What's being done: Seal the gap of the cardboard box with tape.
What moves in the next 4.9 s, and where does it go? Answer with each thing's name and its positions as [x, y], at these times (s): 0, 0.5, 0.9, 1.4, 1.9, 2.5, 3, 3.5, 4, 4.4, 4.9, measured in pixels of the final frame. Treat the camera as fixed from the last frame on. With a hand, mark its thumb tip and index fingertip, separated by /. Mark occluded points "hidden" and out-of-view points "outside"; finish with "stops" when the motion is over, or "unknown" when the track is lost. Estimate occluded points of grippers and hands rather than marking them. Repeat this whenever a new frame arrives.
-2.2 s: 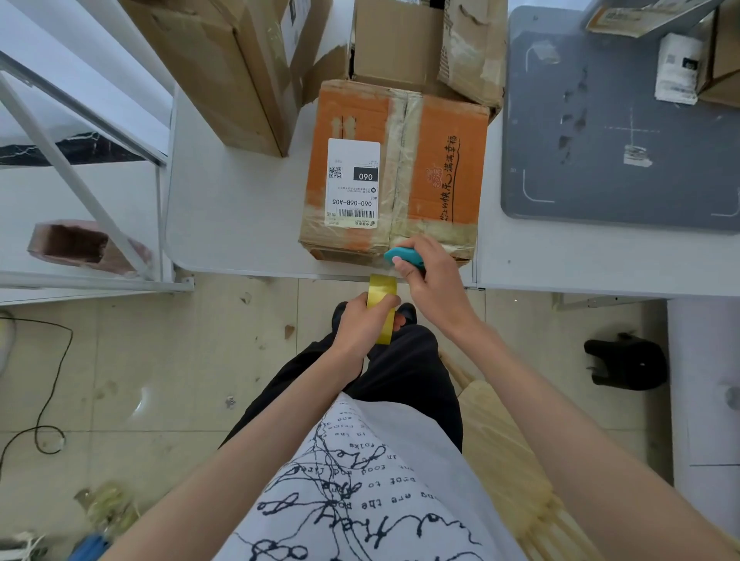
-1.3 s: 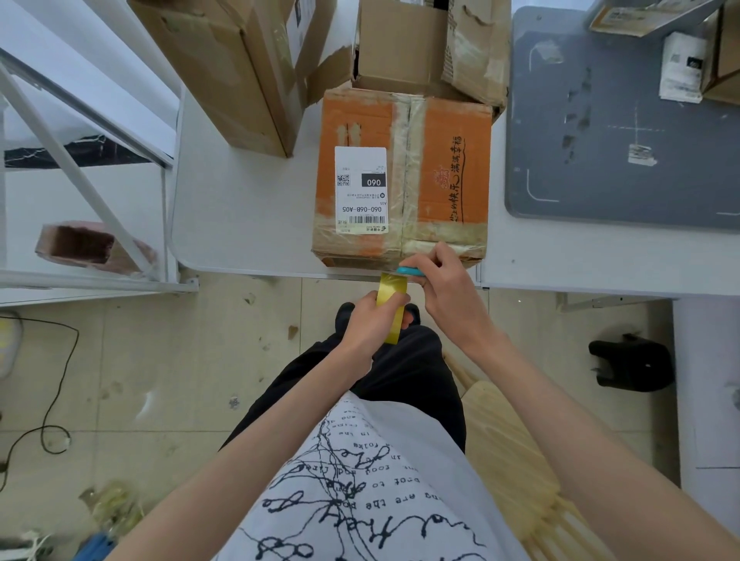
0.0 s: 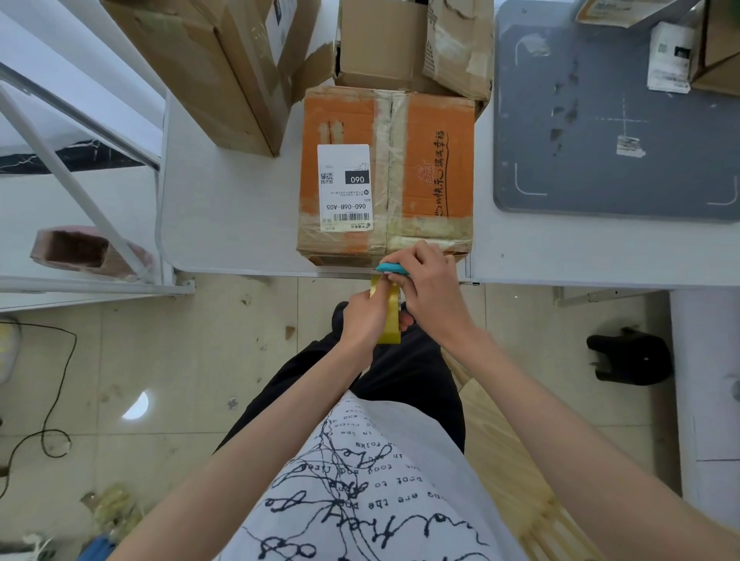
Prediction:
yellow tape roll: [388, 310] [389, 309] [388, 309] [384, 316] [395, 320] [437, 307] [442, 292] [421, 229] [396, 191] [411, 162] [444, 152]
small teal box cutter: [393, 268] [389, 268] [393, 270] [426, 279] [431, 315] [467, 295] [482, 274] [467, 235] [453, 198] [469, 167] [496, 159]
left hand: [385, 275]/[399, 305] [388, 272]/[401, 303] [387, 270]/[399, 301] [383, 281]/[389, 302] [387, 292]/[393, 315] [387, 256]/[385, 247] [395, 259]/[388, 246] [367, 181]/[377, 145] [406, 196]/[408, 140] [422, 164]/[422, 125] [428, 166]/[442, 96]
right hand: [399, 271]/[388, 262] [401, 270]/[389, 262] [409, 276]/[394, 265] [420, 282]/[415, 272] [426, 308]/[411, 312] [426, 310]/[455, 300] [446, 295]/[471, 282] [416, 243]/[451, 238] [390, 197]/[430, 201] [405, 166]/[444, 166] [427, 158]/[467, 155]

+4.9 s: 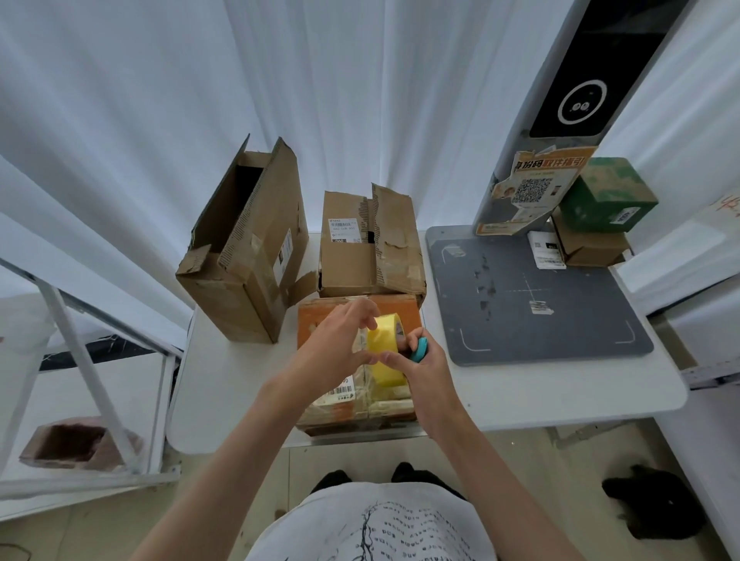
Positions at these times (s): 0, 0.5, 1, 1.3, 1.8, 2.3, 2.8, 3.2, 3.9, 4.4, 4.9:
yellow tape roll: [387, 348] [395, 340] [393, 334] [392, 337] [398, 343] [399, 339] [392, 345] [391, 349] [395, 348] [402, 344] [399, 339]
left hand: [379, 356]/[380, 318] [379, 338]/[384, 314] [382, 333]/[387, 299] [384, 335]/[383, 309] [385, 338]/[387, 324] [387, 335]/[387, 307] [376, 322]/[377, 322] [370, 326]/[370, 332] [384, 331]/[379, 325] [371, 305]/[367, 309] [391, 327]/[391, 325]
right hand: [377, 353]/[401, 349] [385, 339]/[409, 337] [386, 332]/[405, 332] [384, 336]/[406, 335] [390, 335]/[412, 329] [391, 337]/[408, 335] [382, 346]/[405, 345] [380, 345]/[400, 338] [387, 344]/[411, 348] [396, 342]/[418, 346] [391, 336]/[414, 341]

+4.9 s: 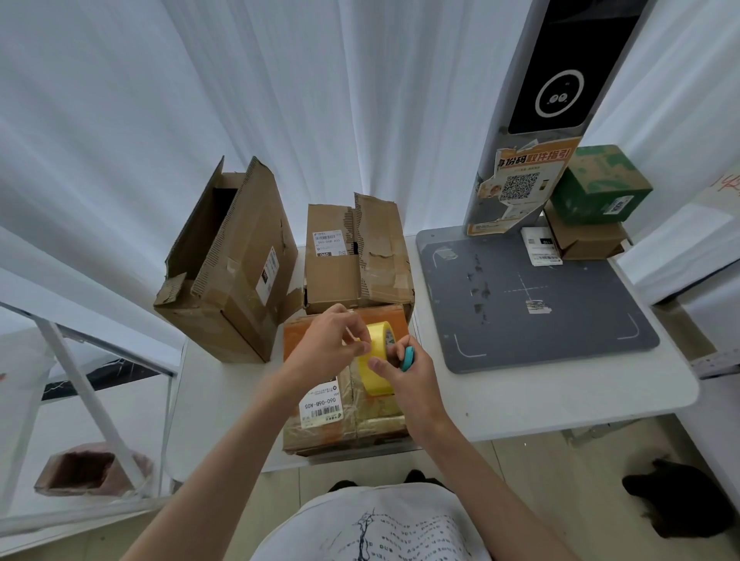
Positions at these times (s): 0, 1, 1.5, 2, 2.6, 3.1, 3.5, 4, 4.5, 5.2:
yellow tape roll: [377, 357] [372, 360] [383, 361] [380, 370] [385, 366] [373, 375] [372, 376] [378, 375] [378, 355] [386, 343]
left hand: [369, 345]/[368, 344] [376, 343]/[379, 332] [376, 344]/[384, 345] [375, 345]/[384, 343] [389, 346]/[392, 332] [369, 343]/[371, 339] [367, 340]/[368, 342] [370, 356]/[366, 350] [369, 325]/[367, 325] [368, 319]/[368, 318]
right hand: [367, 356]/[392, 359] [364, 352]/[385, 353] [372, 356]/[391, 357] [372, 359]/[392, 362] [383, 357]/[395, 361] [365, 367]/[387, 367] [364, 368]/[386, 368] [369, 365]/[394, 365] [374, 367]/[395, 360] [378, 354]/[406, 357]

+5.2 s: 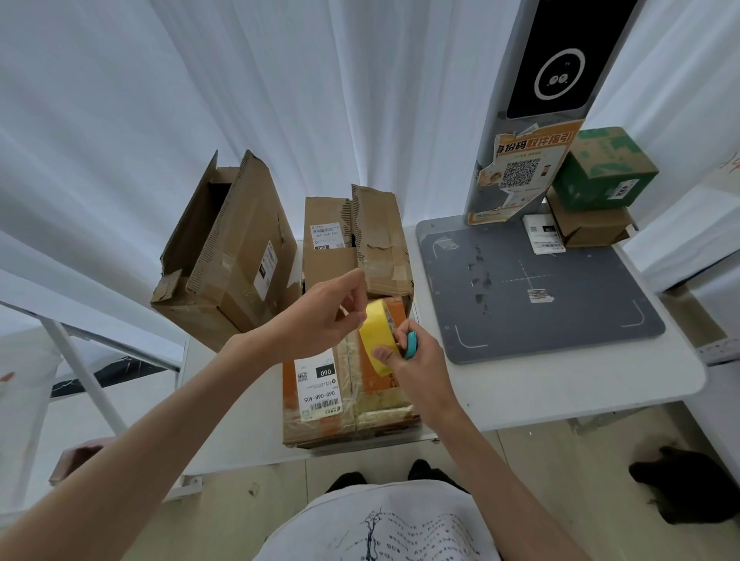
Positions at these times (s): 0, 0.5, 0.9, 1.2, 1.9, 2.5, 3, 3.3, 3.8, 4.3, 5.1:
yellow tape roll: [379, 337] [381, 324] [387, 319] [422, 315] [485, 333] stops
small teal box cutter: [410, 345] [411, 342] [414, 341] [448, 335] [474, 329] [414, 327] [396, 355] [397, 357] [416, 365] [421, 368] [476, 384]
left hand: [362, 313]/[361, 311] [358, 298]/[351, 290] [368, 301]/[360, 288] [401, 286]/[377, 283] [396, 323]/[388, 329] [376, 316]/[380, 304] [376, 344]/[379, 340] [377, 347]/[376, 345] [395, 353]/[396, 354] [394, 357]/[398, 364] [447, 362]/[439, 355]
right hand: [373, 347]/[401, 350] [375, 339]/[401, 344] [380, 339]/[406, 345] [412, 331]/[438, 339] [461, 338]/[471, 333] [411, 327]/[403, 324] [382, 351]/[388, 358] [382, 354]/[389, 361] [402, 358]/[406, 369] [409, 367]/[418, 368] [472, 385]/[471, 383]

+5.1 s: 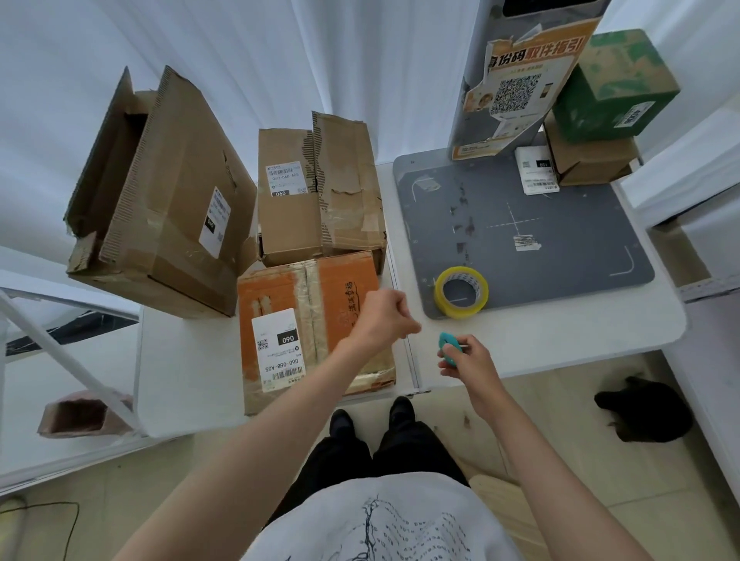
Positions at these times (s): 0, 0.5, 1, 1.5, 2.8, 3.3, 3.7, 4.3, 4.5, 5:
yellow tape roll: [461, 291] [461, 291] [461, 291] [461, 291] [461, 291] [454, 287] [406, 304] [394, 306] [395, 321] [388, 365]
small teal box cutter: [450, 347] [454, 341] [440, 349] [437, 332] stops
left hand: [419, 327]/[409, 321] [441, 317]/[440, 306] [426, 298]/[415, 331] [286, 361]/[231, 352] [290, 312]/[242, 308] [293, 311]/[236, 293] [362, 285]/[368, 280] [357, 289]/[357, 290] [352, 261]/[354, 262] [357, 247]/[356, 248]
right hand: [446, 347]/[445, 344] [453, 343]/[452, 340] [436, 348]/[443, 346] [407, 326]/[409, 330] [401, 293]/[408, 282] [457, 304]/[455, 297] [418, 339]/[413, 326] [396, 347]/[400, 330] [389, 334]/[404, 328] [378, 328]/[383, 347]

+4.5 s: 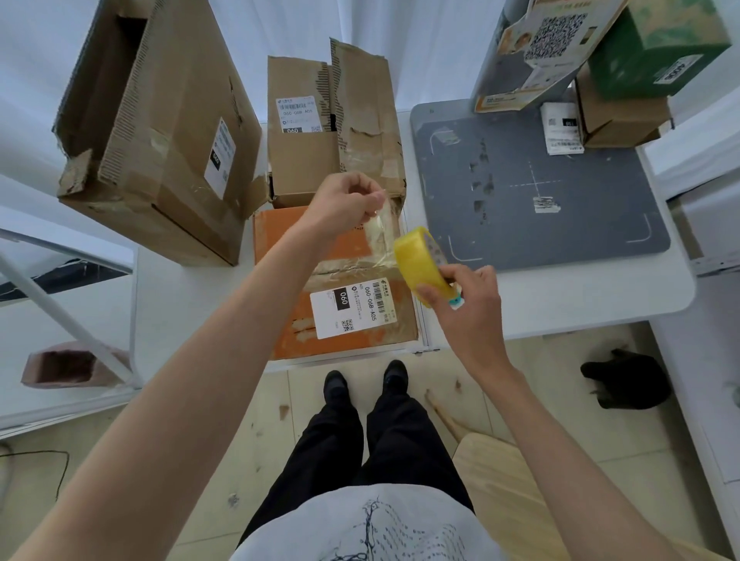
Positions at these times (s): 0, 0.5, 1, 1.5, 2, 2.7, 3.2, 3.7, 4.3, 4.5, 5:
yellow tape roll: [424, 267] [416, 313] [405, 281] [396, 274] [394, 273] [395, 277] [393, 273] [392, 271] [392, 271] [392, 272] [403, 314]
left hand: [380, 202]/[382, 203] [384, 188]/[382, 189] [374, 194]/[374, 191] [372, 193]/[374, 192] [378, 193]/[378, 192] [372, 201]/[381, 196] [360, 241]/[383, 212] [371, 236]/[390, 232] [388, 235]/[382, 192] [386, 228]/[381, 192] [397, 244]/[382, 192]
right hand: [420, 280]/[433, 276] [412, 271]/[410, 295] [402, 244]/[393, 266] [390, 240]/[383, 258] [388, 239]/[381, 258] [390, 243]/[386, 262] [386, 255]/[387, 259] [388, 257]/[381, 261] [387, 271]/[378, 277] [387, 266]/[378, 271] [405, 281]/[396, 300]

